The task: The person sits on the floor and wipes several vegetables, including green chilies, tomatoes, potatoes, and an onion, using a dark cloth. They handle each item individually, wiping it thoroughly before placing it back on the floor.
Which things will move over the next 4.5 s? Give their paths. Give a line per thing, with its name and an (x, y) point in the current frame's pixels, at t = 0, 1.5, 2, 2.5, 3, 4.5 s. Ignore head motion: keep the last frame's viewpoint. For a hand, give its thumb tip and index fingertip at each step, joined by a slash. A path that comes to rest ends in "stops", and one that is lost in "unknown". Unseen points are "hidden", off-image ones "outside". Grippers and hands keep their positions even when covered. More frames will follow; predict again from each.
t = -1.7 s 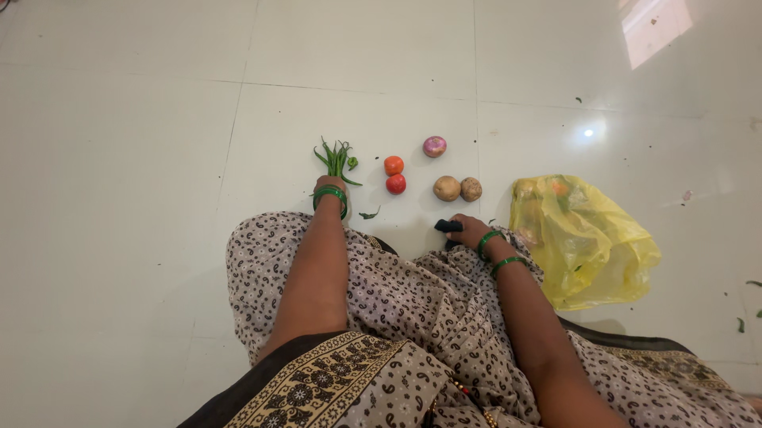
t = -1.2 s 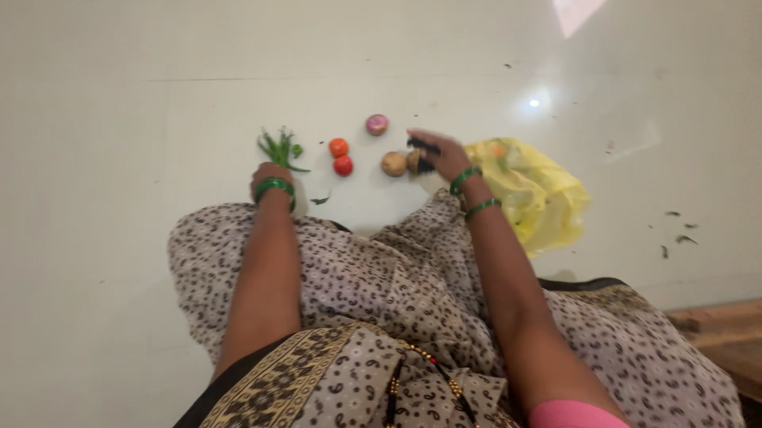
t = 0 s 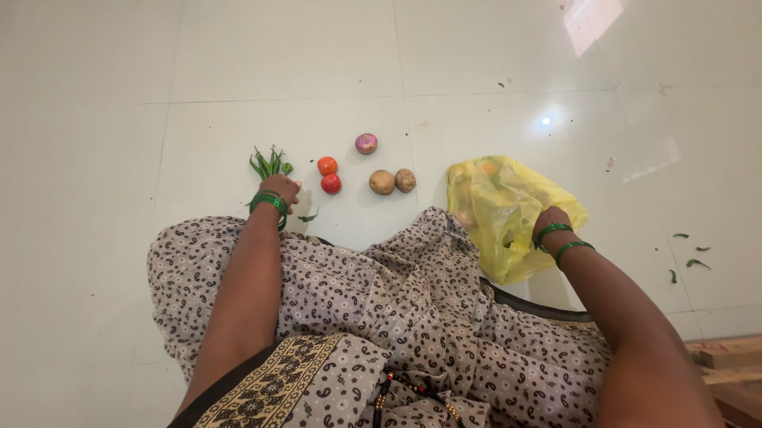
dark cloth: hidden (550, 240) (425, 207) (392, 162) (388, 139) (350, 171)
dark purple onion: hidden hidden (398, 176) (330, 181) (326, 179) (326, 164)
left hand: (299, 182)/(297, 190) (339, 198)/(337, 200) (341, 168)/(361, 169) (327, 163)/(336, 167) (325, 163)/(336, 170) (319, 167)/(323, 153)
right hand: (533, 244)/(546, 234) (542, 250)/(552, 246) (396, 203)/(394, 173) (392, 134)/(385, 139) (401, 134)/(394, 131) (348, 171)/(349, 155)

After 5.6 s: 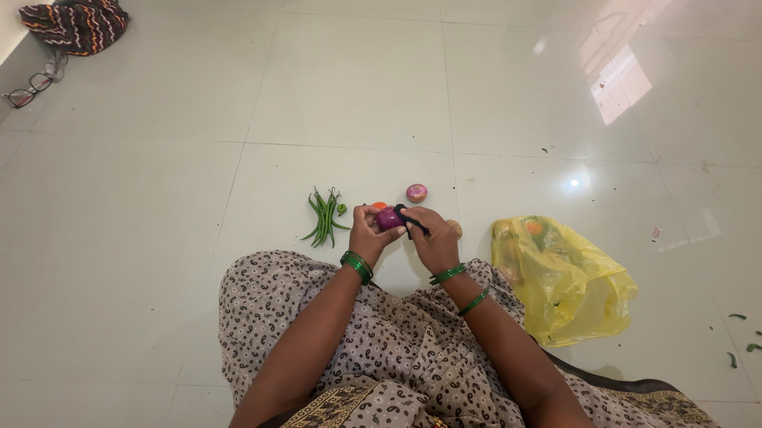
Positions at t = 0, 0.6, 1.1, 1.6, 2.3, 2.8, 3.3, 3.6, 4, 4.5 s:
dark cloth: (408, 219) (412, 218) (416, 218) (413, 217) (408, 218) (417, 221) (415, 221) (420, 222) (410, 225) (393, 227)
left hand: (402, 227)/(377, 211) (403, 233)/(393, 206) (405, 233)/(392, 209) (405, 236)/(393, 209) (396, 227)/(391, 208) (403, 241)/(398, 212) (401, 237)/(389, 209) (400, 231)/(396, 212) (408, 246)/(401, 216) (407, 250)/(403, 220)
right hand: (410, 224)/(404, 210) (406, 223)/(406, 211) (410, 223)/(419, 203) (406, 222)/(409, 207) (405, 229)/(405, 213) (412, 226)/(411, 213) (411, 226)/(410, 213) (414, 225)/(412, 214) (410, 229)/(407, 217) (409, 236)/(397, 228)

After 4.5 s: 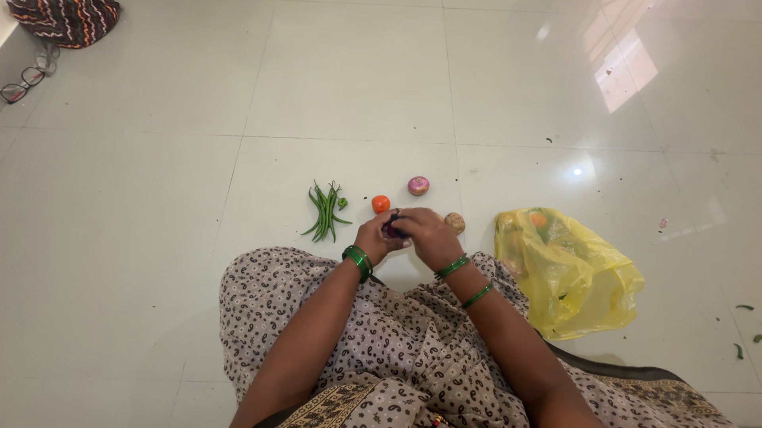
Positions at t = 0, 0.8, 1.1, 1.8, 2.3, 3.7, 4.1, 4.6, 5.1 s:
dark cloth: (394, 222) (392, 227) (409, 222) (420, 216) (429, 213) (414, 213) (412, 210) (424, 209) (424, 208)
dark purple onion: (392, 229) (397, 229) (400, 229) (394, 214) (407, 221) (408, 228) (394, 217) (402, 213) (403, 216)
left hand: (409, 244)/(404, 214) (408, 248)/(407, 218) (412, 245)/(405, 216) (404, 226)/(392, 207) (399, 221)/(400, 212) (408, 240)/(410, 221) (405, 229)/(400, 214) (386, 208)/(394, 216) (397, 219)/(407, 213)
right hand: (411, 231)/(399, 223) (402, 242)/(391, 233) (412, 224)/(408, 215) (408, 222)/(417, 202) (421, 218)/(419, 204) (415, 220)/(409, 209) (408, 221)/(408, 204) (419, 215)/(418, 203) (419, 213)/(418, 202)

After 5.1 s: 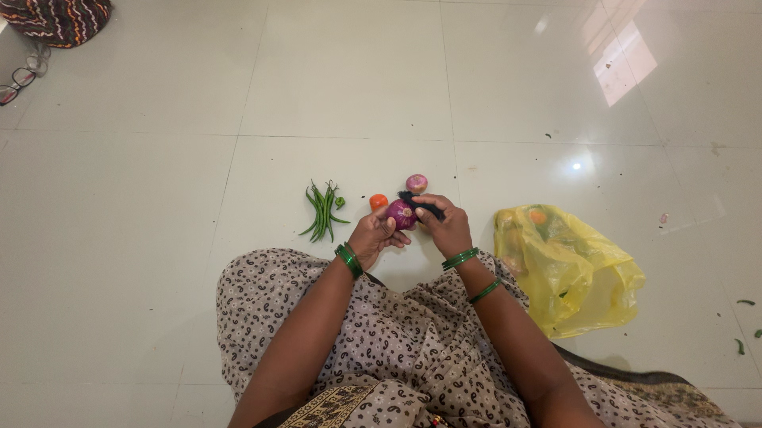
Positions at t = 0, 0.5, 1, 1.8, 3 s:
left hand: (393, 217)/(404, 210) (394, 216)/(387, 206) (390, 212)/(389, 202) (394, 218)/(384, 210) (401, 226)/(394, 198)
right hand: (416, 211)/(414, 199) (402, 223)/(408, 204) (412, 213)/(412, 200) (416, 218)/(414, 209) (420, 214)/(414, 203)

